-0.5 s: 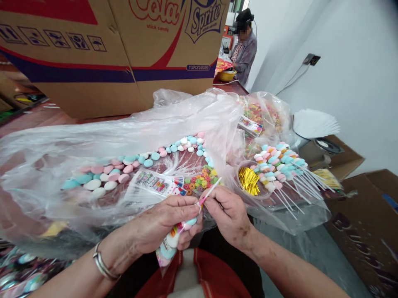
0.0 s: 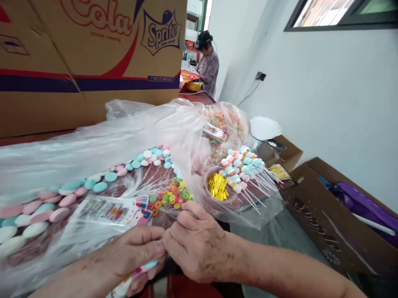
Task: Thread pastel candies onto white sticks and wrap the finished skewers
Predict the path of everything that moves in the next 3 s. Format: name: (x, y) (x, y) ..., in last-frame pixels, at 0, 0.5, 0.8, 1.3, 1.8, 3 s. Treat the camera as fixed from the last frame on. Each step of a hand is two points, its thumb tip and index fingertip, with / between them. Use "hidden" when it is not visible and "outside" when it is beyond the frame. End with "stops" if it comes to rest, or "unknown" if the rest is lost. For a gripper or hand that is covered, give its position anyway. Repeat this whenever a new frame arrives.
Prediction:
wrapped pastel candy skewer: (141, 271) (147, 239) (148, 242) (148, 242) (147, 241) (155, 246)
left hand: (172, 243)/(160, 258) (161, 224)/(156, 235) (167, 218)/(158, 234) (167, 219)/(158, 232) (167, 220)/(156, 230) (179, 219)/(172, 224)
right hand: (170, 247)/(168, 242) (221, 181)/(212, 181) (222, 186)/(219, 188) (221, 182)/(217, 182) (219, 182)/(217, 185) (174, 226)/(172, 224)

